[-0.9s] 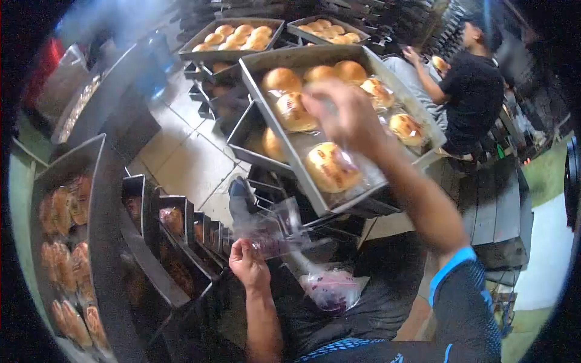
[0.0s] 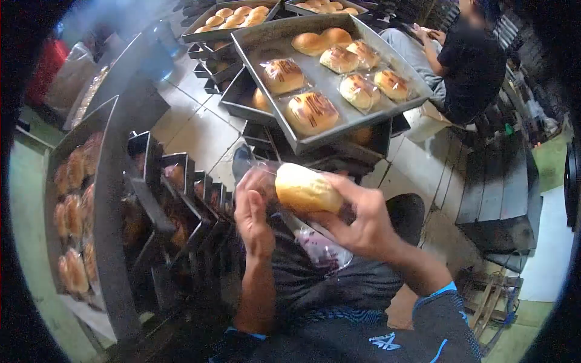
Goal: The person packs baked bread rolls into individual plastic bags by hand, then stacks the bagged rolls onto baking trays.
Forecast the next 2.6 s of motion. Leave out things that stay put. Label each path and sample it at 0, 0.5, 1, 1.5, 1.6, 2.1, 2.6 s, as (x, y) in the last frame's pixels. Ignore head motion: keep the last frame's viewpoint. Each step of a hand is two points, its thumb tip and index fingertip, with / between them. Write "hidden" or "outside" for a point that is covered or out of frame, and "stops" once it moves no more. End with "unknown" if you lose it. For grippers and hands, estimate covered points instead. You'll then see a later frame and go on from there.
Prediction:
golden bread roll: (307, 190) (247, 203) (249, 209) (274, 232) (258, 204) (261, 207) (259, 242)
clear printed plastic bag: (266, 184) (264, 218) (259, 218) (275, 231) (259, 208) (259, 207) (257, 242)
left hand: (252, 192)/(254, 169) (216, 213)/(241, 183) (230, 214)/(252, 196) (244, 244)/(240, 237) (239, 229)/(235, 227) (229, 213)/(233, 218) (229, 245)/(232, 246)
right hand: (314, 215)/(315, 176) (320, 288)/(296, 282) (315, 279)/(311, 269) (309, 222)/(310, 216) (292, 210)/(294, 206) (283, 180)/(290, 195) (272, 255)/(262, 229)

